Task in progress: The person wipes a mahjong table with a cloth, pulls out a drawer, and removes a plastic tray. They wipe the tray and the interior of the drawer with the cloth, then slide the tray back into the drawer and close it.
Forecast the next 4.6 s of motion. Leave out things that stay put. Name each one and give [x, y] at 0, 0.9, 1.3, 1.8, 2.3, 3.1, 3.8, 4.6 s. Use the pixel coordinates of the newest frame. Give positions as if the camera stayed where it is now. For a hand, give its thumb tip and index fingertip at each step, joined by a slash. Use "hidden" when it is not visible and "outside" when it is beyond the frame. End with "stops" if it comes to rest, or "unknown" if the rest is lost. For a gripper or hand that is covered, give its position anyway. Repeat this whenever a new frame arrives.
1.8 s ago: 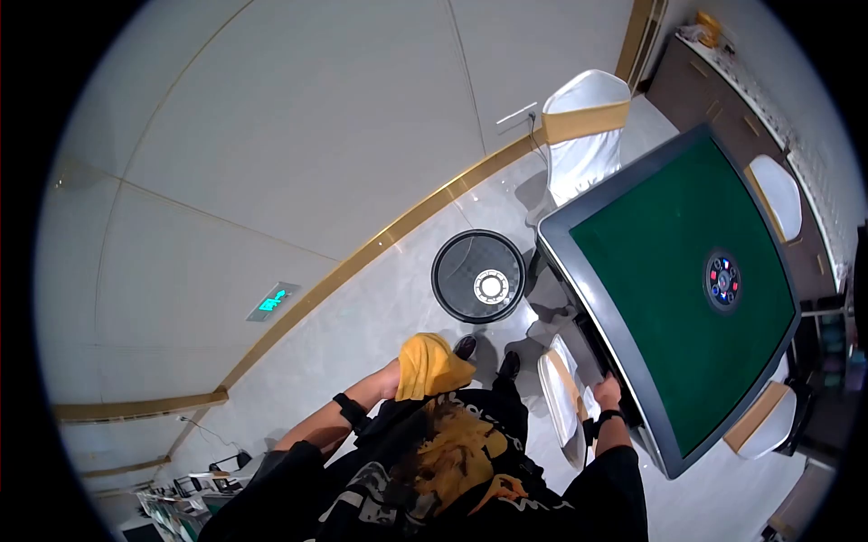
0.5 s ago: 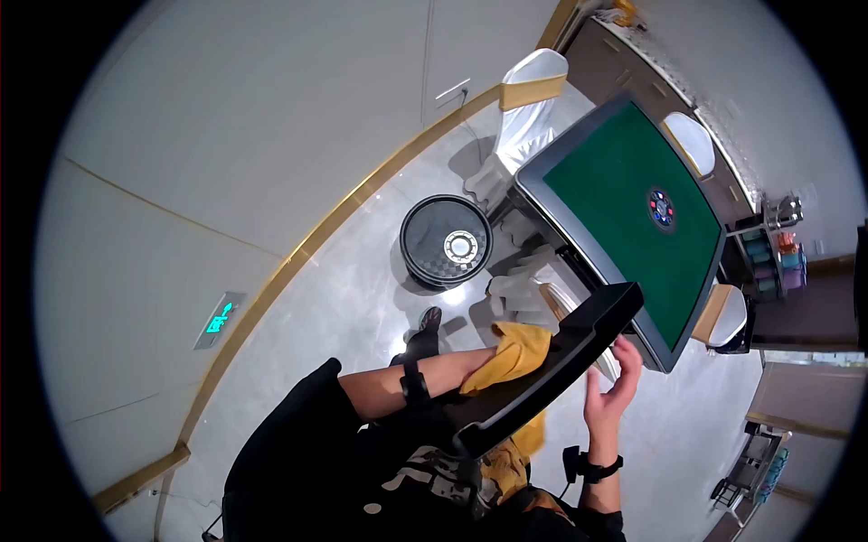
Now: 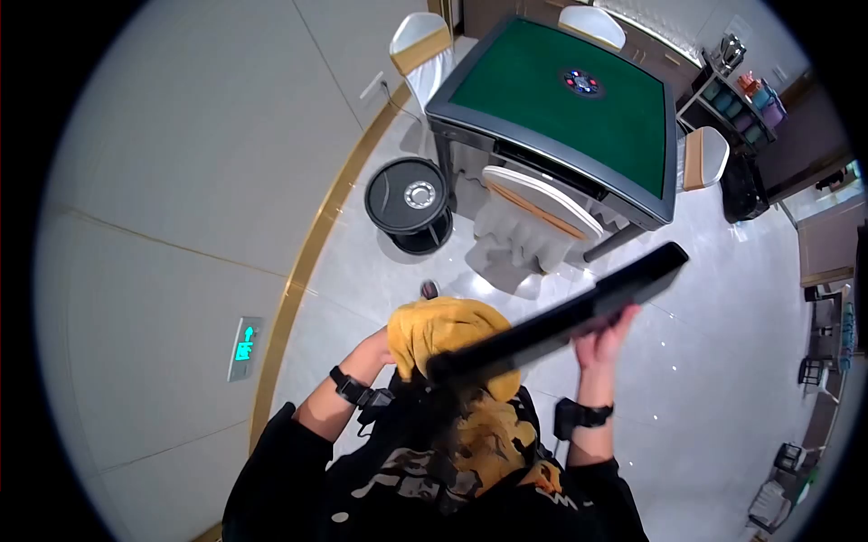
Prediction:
yellow cloth: [448, 335] [412, 480] [423, 539] [494, 537] [571, 524] [570, 516] [569, 459] [614, 444]
long black plastic tray: [563, 322] [470, 520] outside outside [593, 537] [600, 535] [601, 484] [630, 464]
left hand: [449, 321]/[473, 314] [412, 505]/[425, 501] outside outside/[516, 531] [566, 538]/[583, 524] [564, 523]/[582, 506] [575, 423]/[612, 447] [641, 410]/[653, 417]
right hand: [635, 306]/[607, 281] [465, 534]/[492, 512] outside outside outside outside/[604, 541] [592, 490]/[620, 474] [616, 476]/[641, 458]

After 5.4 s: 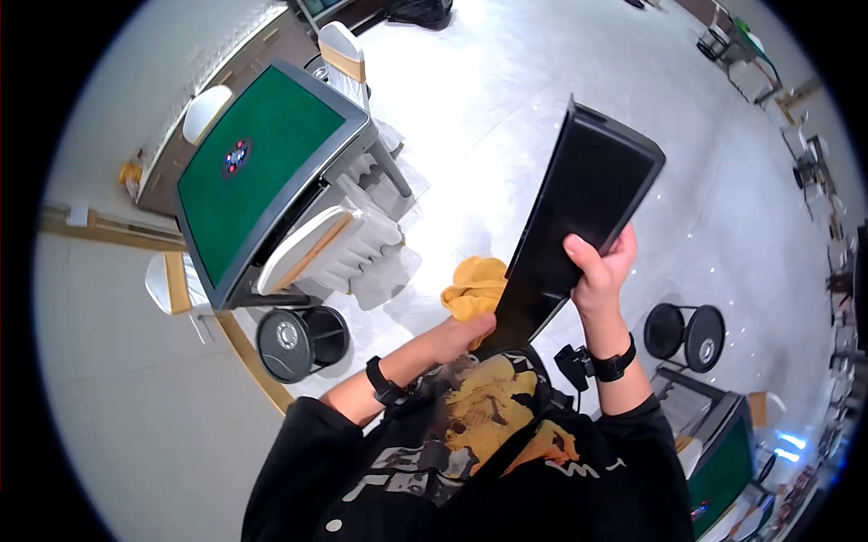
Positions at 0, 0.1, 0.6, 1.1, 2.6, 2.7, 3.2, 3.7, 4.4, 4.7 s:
yellow cloth: [475, 289] [478, 288] [424, 304] [491, 284] [345, 334] [324, 332] [267, 323] [259, 292] [266, 275] [265, 272]
long black plastic tray: [570, 230] [586, 223] [651, 294] [543, 272] [338, 280] [310, 275] [240, 240] [262, 237] [273, 232] [274, 229]
left hand: [494, 316]/[504, 312] [517, 336]/[519, 327] [378, 292]/[423, 284] [496, 290]/[550, 304] [368, 333]/[360, 309] [344, 335]/[333, 311] [292, 318]/[296, 316] [265, 299]/[269, 295] [269, 275]/[275, 274] [267, 271]/[274, 269]
right hand: [568, 237]/[589, 199] [580, 246]/[604, 196] [739, 263]/[721, 203] [607, 219]/[553, 201] [379, 298]/[360, 272] [339, 303]/[341, 279] [270, 213]/[256, 216] [281, 201]/[274, 209] [299, 199]/[292, 198] [296, 196]/[291, 198]

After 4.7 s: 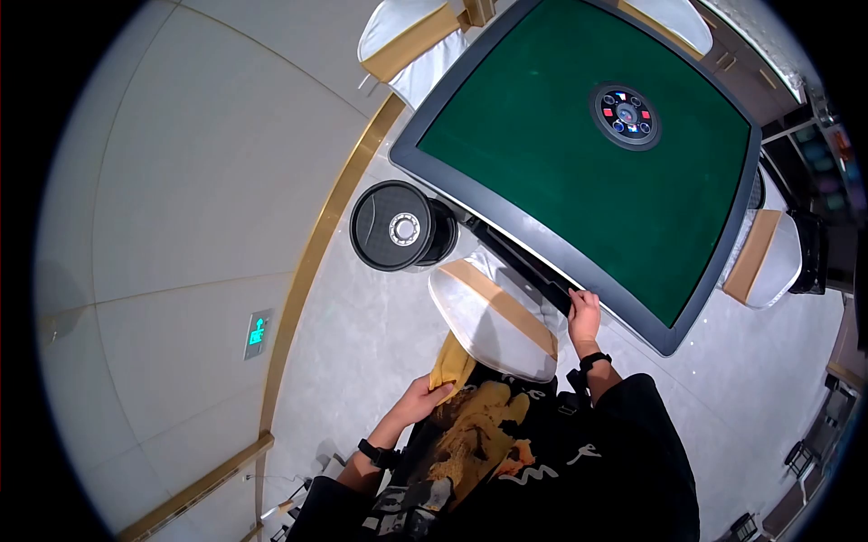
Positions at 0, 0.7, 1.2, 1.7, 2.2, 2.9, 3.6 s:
yellow cloth: [452, 364] [456, 371] [458, 376] [460, 378] [459, 379] [416, 410] [359, 539]
long black plastic tray: [526, 266] [532, 267] [511, 279] [531, 267] [533, 266] hidden hidden
left hand: [451, 387]/[458, 381] [454, 394]/[458, 387] [457, 399]/[462, 392] [460, 401]/[463, 395] [461, 405]/[466, 396] [411, 425]/[414, 413] [358, 539]/[351, 530]
right hand: [574, 302]/[571, 291] [576, 307]/[587, 307] [578, 309]/[579, 311] [568, 304]/[566, 319] [563, 295]/[552, 298] [498, 295]/[504, 301] [370, 540]/[373, 536]

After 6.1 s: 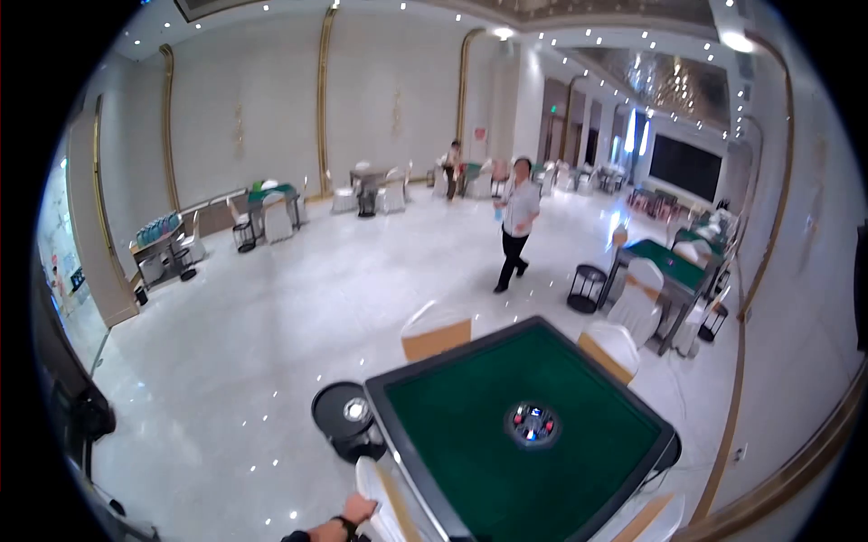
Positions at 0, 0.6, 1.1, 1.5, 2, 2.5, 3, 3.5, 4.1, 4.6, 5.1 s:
long black plastic tray: hidden hidden hidden hidden [403, 487] [404, 488] [382, 501] outside hidden hidden hidden
white-covered chair with gold sash: [389, 504] [365, 519] [352, 524] stops
left hand: [378, 501]/[368, 498] [329, 513]/[320, 514] [319, 505]/[307, 492] [414, 493]/[427, 497] [402, 493]/[394, 483] [410, 493]/[409, 492] [378, 500]/[380, 501] outside unknown
right hand: outside/[461, 541] outside outside outside outside outside outside outside unknown

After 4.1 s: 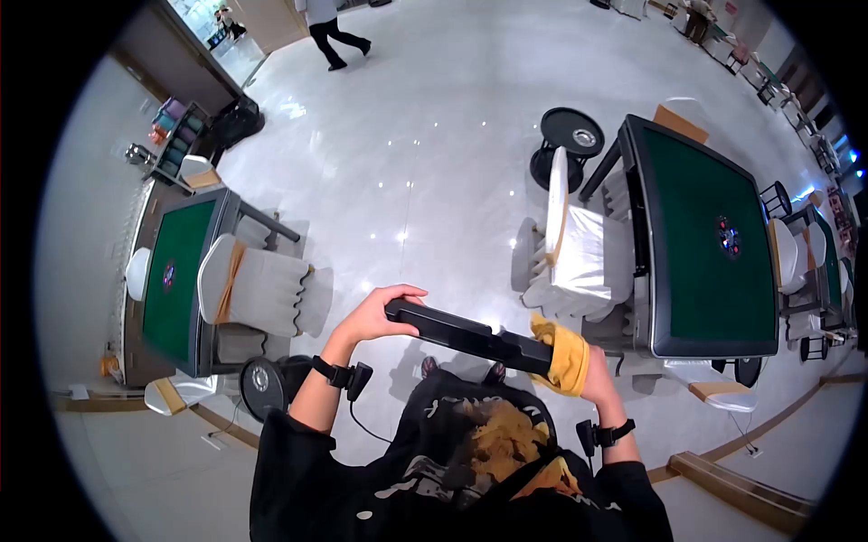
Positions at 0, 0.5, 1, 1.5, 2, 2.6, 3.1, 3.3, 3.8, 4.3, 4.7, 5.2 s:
yellow cloth: [562, 356] [466, 309] [361, 325] [361, 236] [425, 131] [318, 109] [285, 121] [298, 94] [374, 15] [388, 26] [358, 55] [328, 32]
long black plastic tray: [475, 339] [236, 288] [237, 294] [297, 226] [362, 97] [319, 74] [288, 65] [301, 65] [341, 50] [351, 38] [334, 44] [301, 40]
left hand: [418, 332]/[425, 298] [227, 344]/[221, 342] [232, 349]/[223, 346] [269, 292]/[270, 288] [324, 159]/[317, 157] [294, 122]/[292, 121] [265, 108]/[264, 102] [271, 106]/[271, 100] [302, 78]/[305, 74] [317, 56]/[319, 53] [301, 62]/[303, 60] [280, 59]/[283, 54]
right hand: [551, 368]/[552, 340] [488, 307]/[491, 298] [378, 302]/[388, 287] [356, 223]/[361, 209] [384, 164]/[384, 155] [321, 91]/[315, 96] [282, 115]/[281, 115] [300, 85]/[299, 85] [383, 6]/[372, 8] [391, 15]/[390, 17] [357, 52]/[356, 53] [319, 41]/[320, 33]

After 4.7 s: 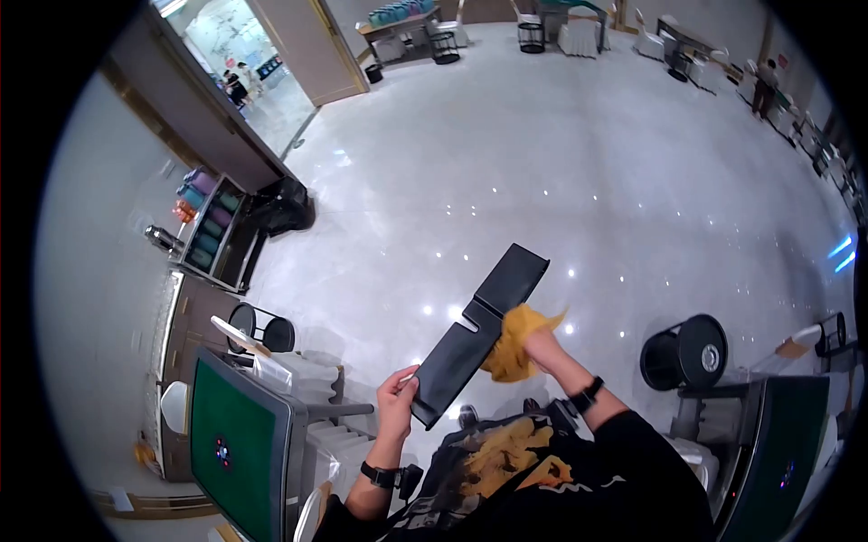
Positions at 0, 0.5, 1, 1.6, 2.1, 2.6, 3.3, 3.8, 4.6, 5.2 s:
yellow cloth: [517, 341] [470, 313] [500, 310] [521, 349] [707, 447] [687, 443] [735, 425] [748, 494] outside outside
long black plastic tray: [477, 329] [414, 346] [398, 355] [508, 395] [639, 450] [708, 395] [754, 363] [798, 434] [755, 502] [746, 496]
left hand: [417, 381]/[417, 365] [373, 390]/[375, 370] [336, 395]/[340, 380] [413, 403]/[435, 398] [558, 431]/[563, 397] [708, 389]/[709, 378] [759, 343]/[758, 353] [813, 401]/[809, 420] [754, 492]/[760, 500] [739, 496]/[743, 504]
right hand: [515, 331]/[510, 328] [449, 328]/[447, 302] [505, 290]/[486, 269] [517, 364]/[530, 335] [694, 444]/[710, 421] [670, 448]/[685, 421] [729, 419]/[743, 411] [745, 484]/[757, 479] outside outside

